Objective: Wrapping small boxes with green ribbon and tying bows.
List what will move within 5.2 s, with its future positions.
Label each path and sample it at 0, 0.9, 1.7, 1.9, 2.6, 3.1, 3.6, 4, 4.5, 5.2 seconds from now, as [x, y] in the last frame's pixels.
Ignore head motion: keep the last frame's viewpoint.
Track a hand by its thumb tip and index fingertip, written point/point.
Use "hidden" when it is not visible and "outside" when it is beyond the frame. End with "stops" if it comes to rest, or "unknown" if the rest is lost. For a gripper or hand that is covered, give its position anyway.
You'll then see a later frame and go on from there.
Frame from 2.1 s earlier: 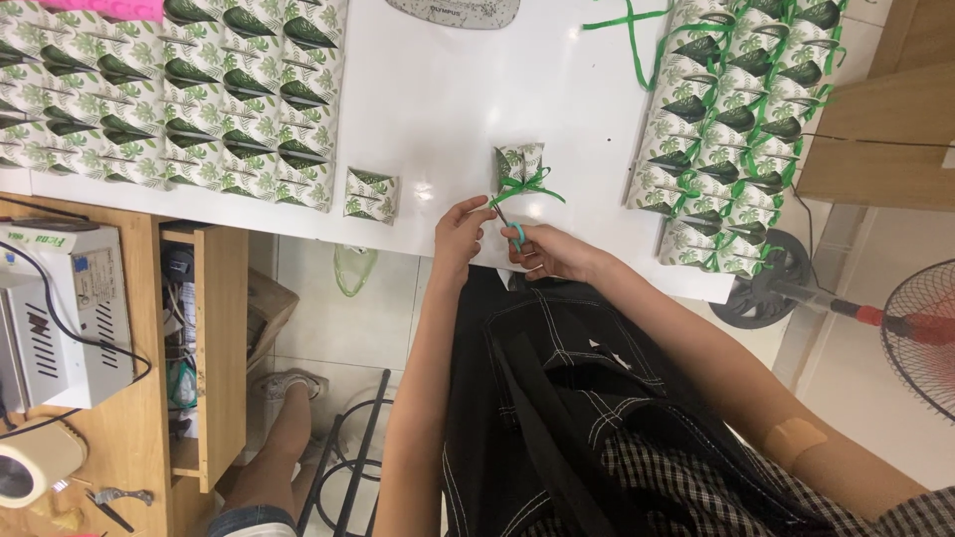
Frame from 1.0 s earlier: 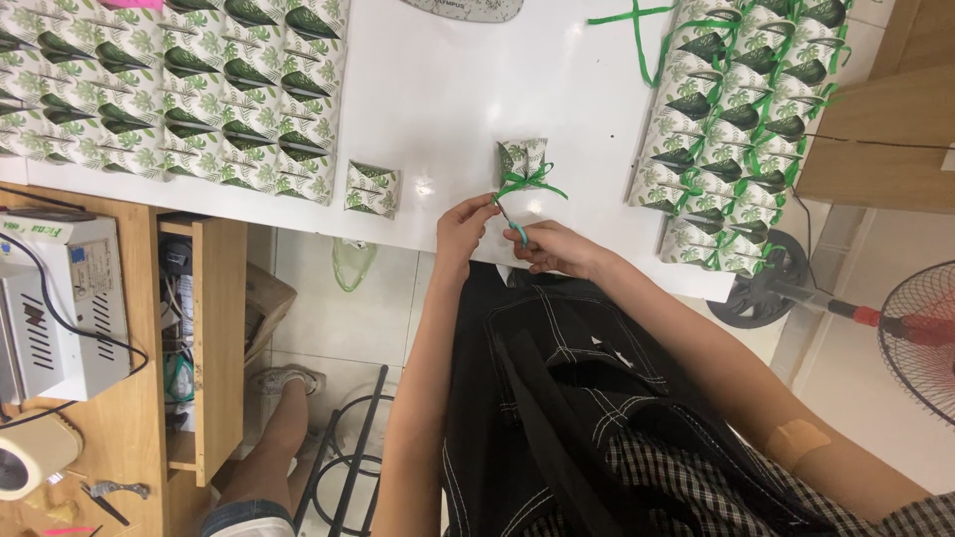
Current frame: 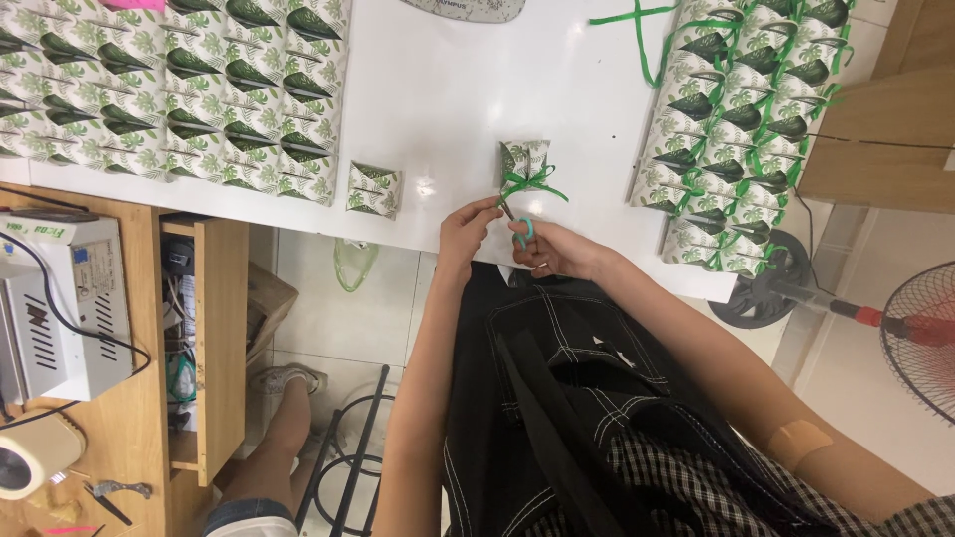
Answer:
teal-handled scissors: [519, 224] [538, 220] [578, 214] [583, 210] [580, 186] [568, 202] [554, 166] [537, 151] [544, 228] [522, 232]
leaf-print box with green bow: [524, 163] [524, 163] [524, 163] [524, 163] [504, 169] [508, 162] [516, 164] [518, 171] stops
left hand: [494, 211]/[497, 200] [475, 209]/[481, 197] outside outside [483, 185]/[513, 148] [467, 200]/[478, 208] [472, 199]/[500, 196] [474, 202]/[492, 202] [481, 209]/[497, 215] [487, 214]/[494, 215]
right hand: [512, 224]/[526, 247] [541, 216]/[550, 247] [577, 215]/[578, 248] [583, 214]/[583, 244] [569, 201]/[568, 191] [565, 219]/[554, 217] [550, 186]/[550, 188] [540, 167]/[542, 168] [549, 236]/[553, 251] [522, 234]/[538, 253]

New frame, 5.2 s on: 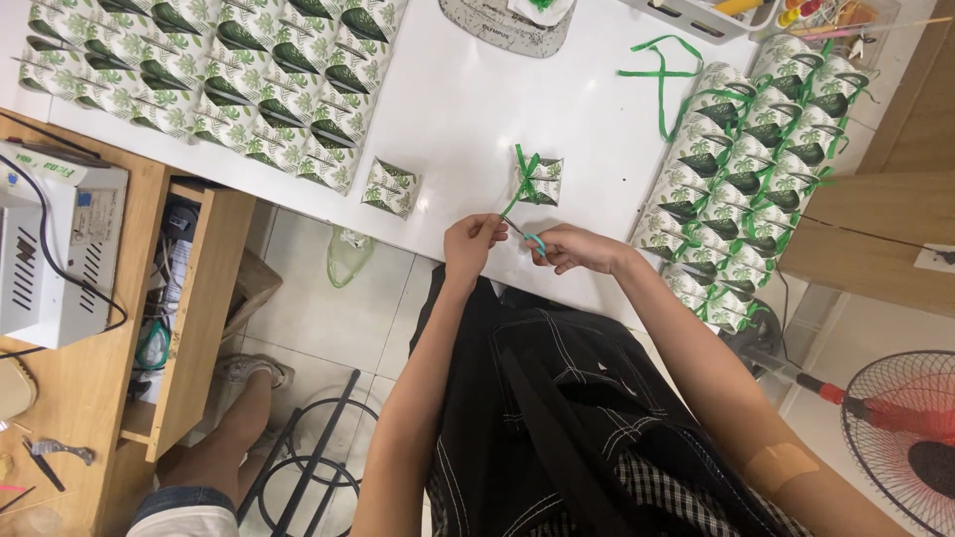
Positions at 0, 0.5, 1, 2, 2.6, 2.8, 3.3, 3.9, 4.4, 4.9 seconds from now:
teal-handled scissors: [528, 237] [528, 235] [528, 235] [528, 234] [568, 215] [581, 216] [591, 227] [586, 219] [565, 228] [518, 200]
leaf-print box with green bow: [539, 179] [539, 179] [539, 179] [539, 179] [539, 179] [539, 179] [539, 179] [539, 179] [530, 160] [532, 143]
left hand: [494, 216]/[501, 219] [498, 217]/[500, 220] [498, 218]/[499, 219] [499, 218]/[501, 219] [484, 170]/[487, 170] [499, 89]/[502, 92] [520, 3]/[515, 3] [502, 109]/[571, 104] [496, 155]/[536, 141] [517, 184]/[522, 102]
right hand: [529, 238]/[541, 261] [526, 238]/[539, 257] [527, 240]/[539, 258] [527, 234]/[545, 259] [571, 223]/[573, 249] [582, 230]/[577, 251] [576, 253]/[569, 276] [561, 244]/[554, 246] [550, 253]/[554, 253] [502, 215]/[517, 215]

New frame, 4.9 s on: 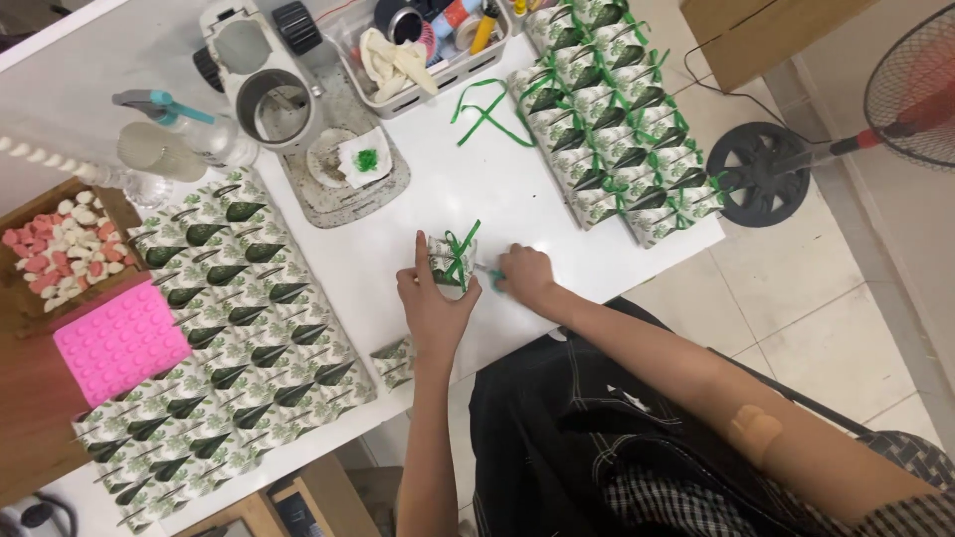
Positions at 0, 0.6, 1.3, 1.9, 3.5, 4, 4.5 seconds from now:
teal-handled scissors: [494, 274] [540, 236] stops
leaf-print box with green bow: [451, 261] [567, 268] [622, 227] [623, 213] [699, 198] stops
small leaf-print box: [394, 362] [394, 362] [394, 362] [394, 362] [394, 362] [471, 329] [486, 251]
left hand: [475, 282]/[421, 235] [580, 283]/[529, 263] [610, 257]/[567, 218] [614, 242]/[562, 210] [538, 312]/[471, 312] [503, 321]/[443, 332] [506, 261]/[442, 248]
right hand: [499, 285]/[509, 273] [616, 307]/[616, 297] [737, 146]/[734, 132] [702, 161]/[686, 162] unknown

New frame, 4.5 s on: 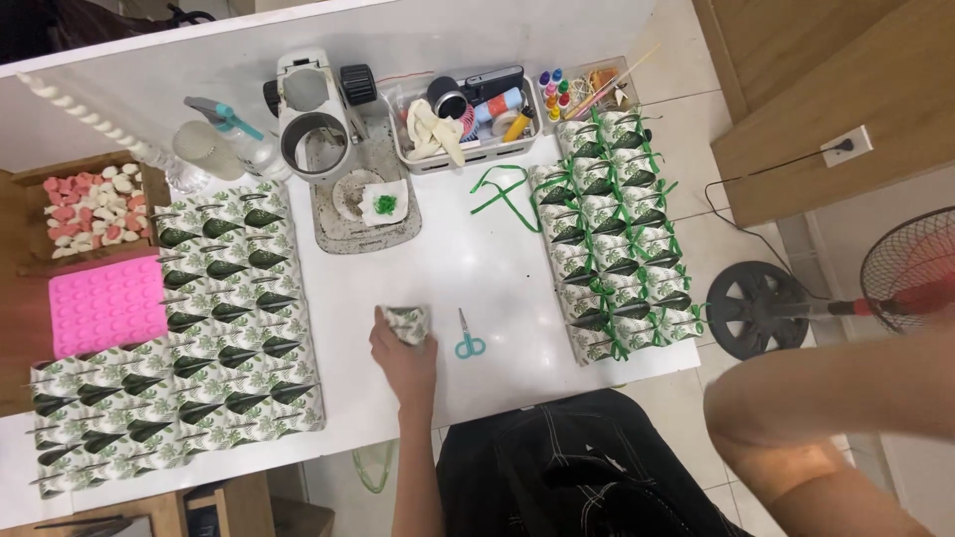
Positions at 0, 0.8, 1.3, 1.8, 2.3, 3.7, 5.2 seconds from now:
small leaf-print box: [406, 324] [409, 250] [409, 250] [409, 250] [409, 250] [416, 279] [409, 297]
green ribbon strip: [504, 191] [466, 195] [435, 190] [421, 195] [420, 188] [483, 274] [442, 291]
green ribbon strip: [531, 227] [531, 227] [531, 227] [484, 252] [502, 168] stops
left hand: [429, 337]/[373, 310] [436, 313]/[389, 274] [428, 308]/[381, 276] [425, 312]/[380, 283] [420, 313]/[376, 288] [425, 309]/[414, 260] [424, 344]/[418, 352]

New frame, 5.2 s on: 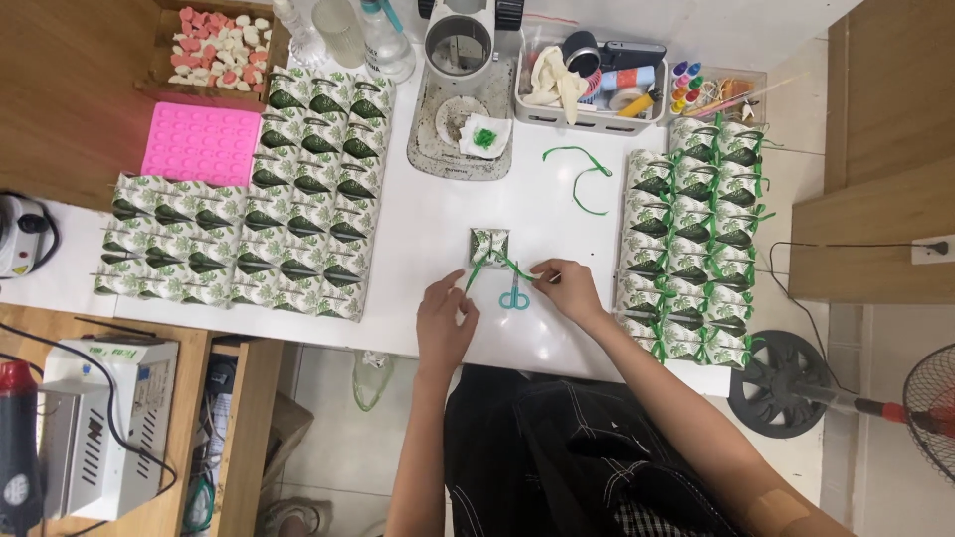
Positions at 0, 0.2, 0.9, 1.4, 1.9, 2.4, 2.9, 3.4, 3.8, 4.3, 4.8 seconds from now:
green ribbon strip: [495, 258] [491, 263] [490, 264] [493, 266] [496, 266] [493, 277] [498, 284] [508, 289] [498, 282] [495, 284] [511, 275]
left hand: [466, 300]/[459, 305] [490, 313]/[487, 309] [503, 303]/[505, 290] [504, 302]/[503, 293] [499, 289]/[497, 287] [497, 303]/[499, 300] [492, 297]/[493, 293] [490, 309]/[490, 300] [452, 306]/[452, 304] [443, 300]/[443, 301] [469, 298]/[438, 280]
right hand: [535, 282]/[532, 273] [530, 291]/[528, 280] [515, 300]/[515, 278] [508, 290]/[508, 288] [516, 282]/[516, 284] [510, 280]/[502, 265] [499, 282]/[495, 286] [532, 283]/[531, 287] [559, 268]/[558, 271] [557, 263]/[553, 264] [554, 277]/[564, 269]

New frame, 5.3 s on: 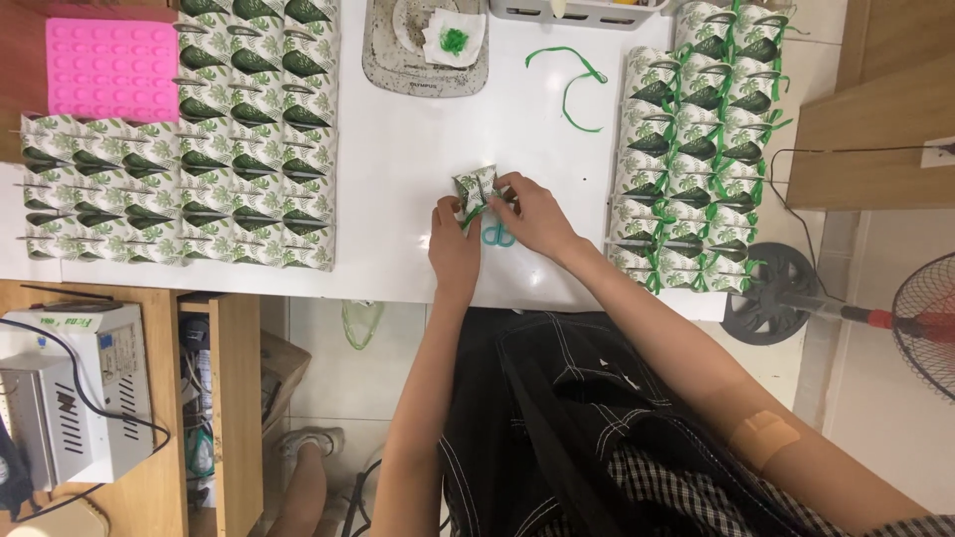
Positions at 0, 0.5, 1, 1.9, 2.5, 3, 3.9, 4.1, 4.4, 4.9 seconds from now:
green ribbon strip: [480, 209] [489, 208] [494, 213] [497, 203] [499, 208] [494, 212] [496, 215] stops
left hand: [477, 216]/[457, 199] [463, 215]/[481, 229] [480, 225]/[491, 228] [493, 216]/[495, 209] [491, 213]/[483, 204] [497, 216]/[494, 202] [497, 226]/[499, 215] [499, 225]/[499, 216] [494, 218]/[486, 211] [492, 225]/[488, 220]
right hand: [493, 206]/[498, 186] [506, 198]/[503, 216] [509, 208]/[502, 214] [504, 207]/[493, 190] [508, 202]/[504, 195] [507, 206]/[505, 199] [498, 207]/[504, 209] [499, 209]/[504, 216] [498, 210]/[504, 218] [502, 220]/[505, 225]

